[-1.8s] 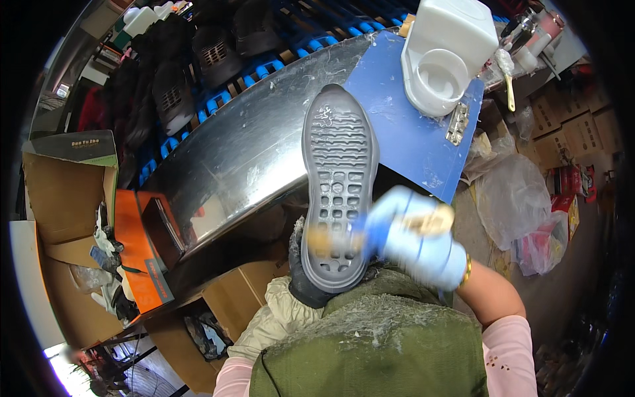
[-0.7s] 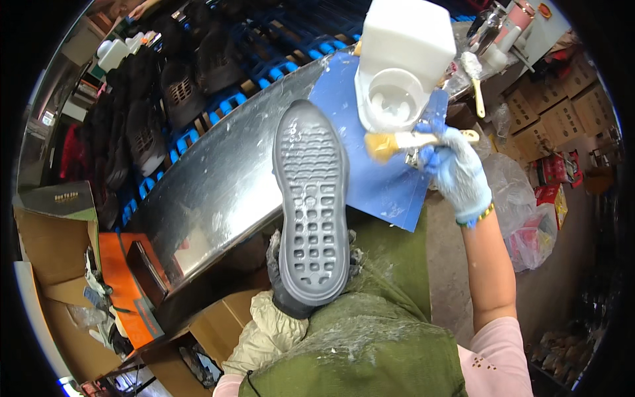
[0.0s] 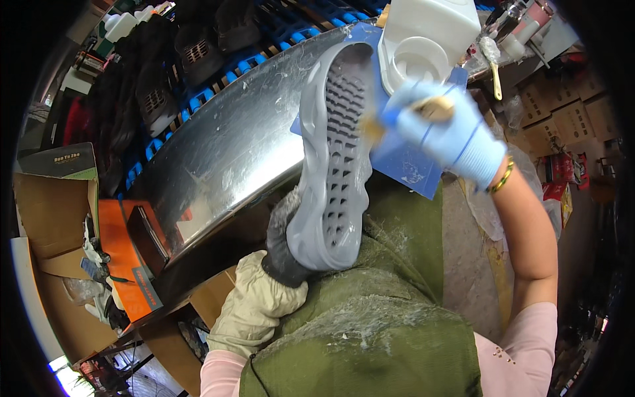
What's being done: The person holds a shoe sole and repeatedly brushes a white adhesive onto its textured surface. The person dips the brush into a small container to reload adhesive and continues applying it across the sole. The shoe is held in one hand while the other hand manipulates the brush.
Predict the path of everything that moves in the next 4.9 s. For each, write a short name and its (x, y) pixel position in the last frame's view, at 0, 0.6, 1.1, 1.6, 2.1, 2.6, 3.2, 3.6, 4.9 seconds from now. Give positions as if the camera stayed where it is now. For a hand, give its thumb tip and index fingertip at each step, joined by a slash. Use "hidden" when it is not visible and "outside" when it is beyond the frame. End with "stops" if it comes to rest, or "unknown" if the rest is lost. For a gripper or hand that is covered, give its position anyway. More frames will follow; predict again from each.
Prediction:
wooden-handled glue brush: (407, 116) (450, 123) (403, 142) (346, 118) (378, 100) (433, 103) (405, 213) (411, 199) (370, 66)
gray shoe sole: (338, 159) (341, 181) (350, 196) (327, 204) (336, 199) (337, 174) (272, 151) (284, 156) (320, 231)
left hand: (313, 191)/(340, 175) (320, 196)/(368, 179) (336, 204)/(375, 195) (306, 190)/(335, 175) (314, 197)/(346, 183) (313, 190)/(351, 178) (270, 194)/(307, 179) (294, 192)/(318, 168) (264, 226)/(321, 204)
right hand: (396, 116)/(393, 114) (468, 103)/(453, 103) (393, 146)/(388, 145) (351, 123)/(339, 114) (362, 98)/(361, 99) (418, 96)/(410, 99) (403, 195)/(401, 201) (402, 193)/(399, 196) (362, 111)/(351, 86)

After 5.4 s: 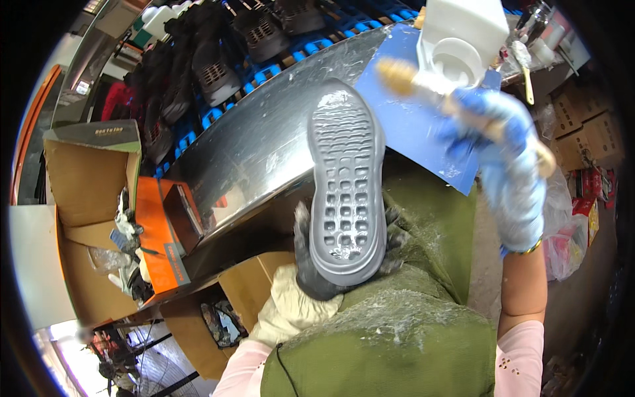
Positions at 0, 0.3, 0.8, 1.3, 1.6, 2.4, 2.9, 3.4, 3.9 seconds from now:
wooden-handled glue brush: (464, 111) (389, 224) (458, 170) (481, 21) outside outside outside (483, 21) (510, 73)
gray shoe sole: (346, 182) (350, 178) (361, 169) (329, 172) (366, 112) hidden hidden hidden hidden
gray shoe sole: hidden hidden hidden hidden hidden hidden hidden (328, 159) (356, 180)
left hand: (303, 197)/(370, 183) (341, 207)/(370, 200) (355, 222)/(370, 207) (302, 210)/(342, 205) (332, 180)/(375, 181) (343, 23)/(324, 7) (273, 72)/(261, 55) (326, 264)/(300, 218) (327, 186)/(378, 178)
right hand: (498, 122)/(461, 102) (378, 222)/(370, 219) (510, 164)/(476, 158) (512, 18)/(482, 10) outside outside outside (487, 15)/(473, 10) (515, 63)/(502, 62)

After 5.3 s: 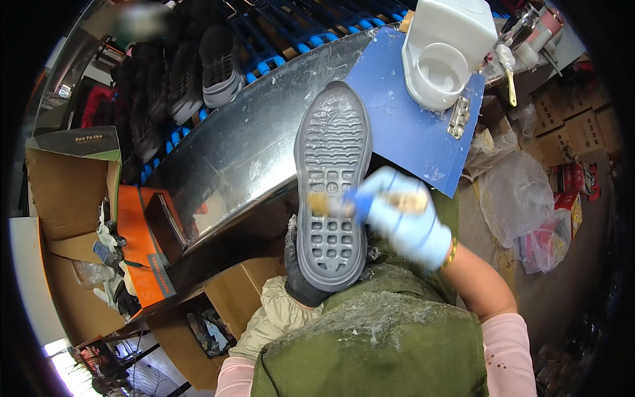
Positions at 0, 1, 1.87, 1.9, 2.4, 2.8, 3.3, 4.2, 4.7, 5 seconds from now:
wooden-handled glue brush: (367, 203) (472, 83) (390, 205) (395, 176) (496, 82) (370, 132) (392, 91) (364, 109) (403, 207) (408, 201)
gray shoe sole: (332, 185) (342, 168) (352, 164) (352, 163) (341, 181) (359, 189) (354, 190) (328, 198) (328, 175) (303, 159)
left hand: (302, 214)/(326, 199) (312, 190)/(339, 173) (336, 189)/(354, 174) (330, 187)/(351, 174) (320, 182)/(357, 172) (358, 203)/(381, 189) (324, 202)/(351, 187) (295, 192)/(329, 182) (310, 174)/(344, 164) (289, 176)/(329, 165)
right hand: (353, 205)/(357, 204) (464, 72)/(457, 75) (393, 194)/(391, 188) (389, 180)/(388, 174) (500, 74)/(488, 70) (371, 142)/(364, 131) (384, 95)/(375, 86) (353, 111)/(353, 112) (397, 196)/(391, 195) (395, 194)/(397, 196)

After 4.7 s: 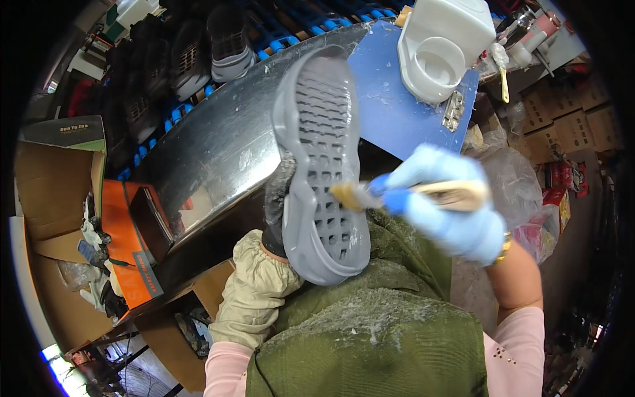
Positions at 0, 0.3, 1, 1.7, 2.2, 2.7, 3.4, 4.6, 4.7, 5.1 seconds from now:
wooden-handled glue brush: (407, 196) (408, 191) (446, 134) (493, 69) (416, 237) (283, 56) (383, 156) outside outside outside
gray shoe sole: (323, 165) (297, 149) (320, 165) (331, 201) (326, 182) (367, 205) hidden outside hidden hidden
left hand: (305, 163)/(340, 155) (283, 167)/(324, 155) (304, 176)/(343, 163) (293, 189)/(331, 172) (327, 199)/(356, 186) (341, 221)/(365, 209) unknown
right hand: (401, 184)/(394, 183) (396, 184)/(396, 186) (480, 136)/(442, 116) (475, 60)/(474, 42) (455, 191)/(428, 197) (293, 84)/(256, 68) (382, 224)/(361, 206) outside outside outside

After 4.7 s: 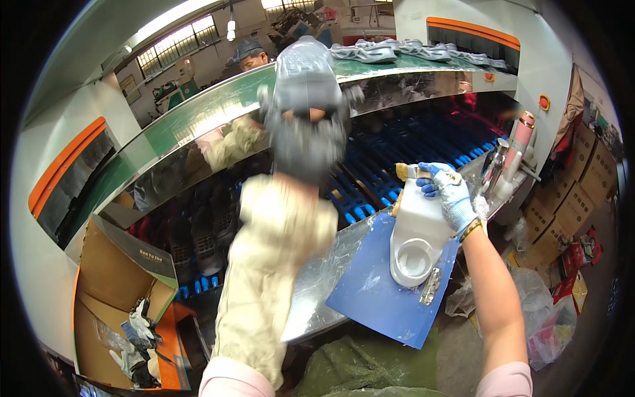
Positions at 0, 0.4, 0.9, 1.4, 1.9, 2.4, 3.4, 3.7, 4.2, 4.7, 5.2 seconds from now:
wooden-handled glue brush: (427, 174) (420, 176) (425, 173) (424, 254) (349, 298) (335, 325) (352, 363) (396, 329) (422, 287) (376, 343) (423, 257)
gray shoe sole: (306, 71) (312, 54) hidden hidden hidden hidden hidden hidden hidden hidden hidden
gray shoe sole: hidden hidden (293, 284) (327, 354) (321, 350) (317, 359) (325, 343) (334, 335) (335, 331) (338, 329) (340, 341)
left hand: (258, 94)/(320, 76) (302, 229)/(287, 217) (299, 319)/(290, 305) (309, 362)/(340, 360) (298, 368)/(331, 362) (306, 374)/(327, 370) (317, 353)/(329, 346) (319, 351)/(345, 343) (309, 346)/(341, 340) (324, 352)/(342, 343) (316, 339)/(349, 334)
right hand: (432, 167)/(422, 166) (426, 170)/(416, 167) (430, 166)/(422, 160) (418, 250)/(416, 253) (352, 290)/(344, 292) (329, 326)/(325, 322) (348, 361)/(342, 360) (397, 323)/(393, 320) (440, 275)/(424, 278) (368, 354)/(366, 350) (422, 257)/(424, 254)

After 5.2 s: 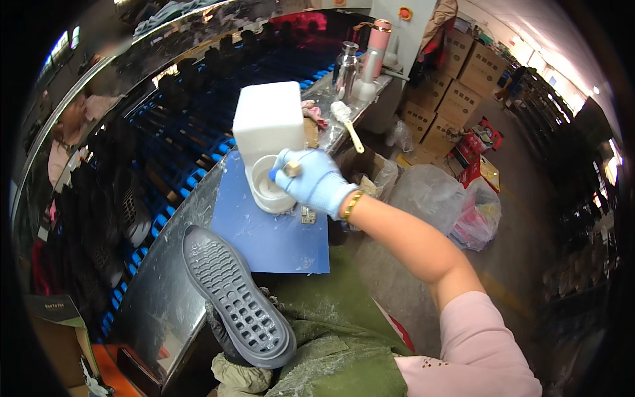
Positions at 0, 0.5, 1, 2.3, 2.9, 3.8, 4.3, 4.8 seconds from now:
wooden-handled glue brush: (284, 173) (283, 231) (269, 258) (232, 240) (257, 245) (290, 300) (266, 301) (239, 296)
gray shoe sole: (238, 296) (256, 300) (261, 302) (246, 314) (237, 306) (203, 297) (228, 301) (231, 315)
left hand: (215, 304)/(242, 284) (244, 313)/(273, 290) (252, 317)/(280, 299) (232, 315)/(255, 301) (225, 313)/(247, 296) (226, 315)/(241, 293) (237, 307)/(260, 290) (211, 329)/(235, 307)
right hand: (281, 172)/(284, 169) (282, 219)/(273, 224) (259, 261)/(262, 264) (225, 245)/(226, 241) (246, 246)/(246, 247) (276, 300)/(281, 304) (258, 300)/(262, 298) (246, 337)/(233, 316)

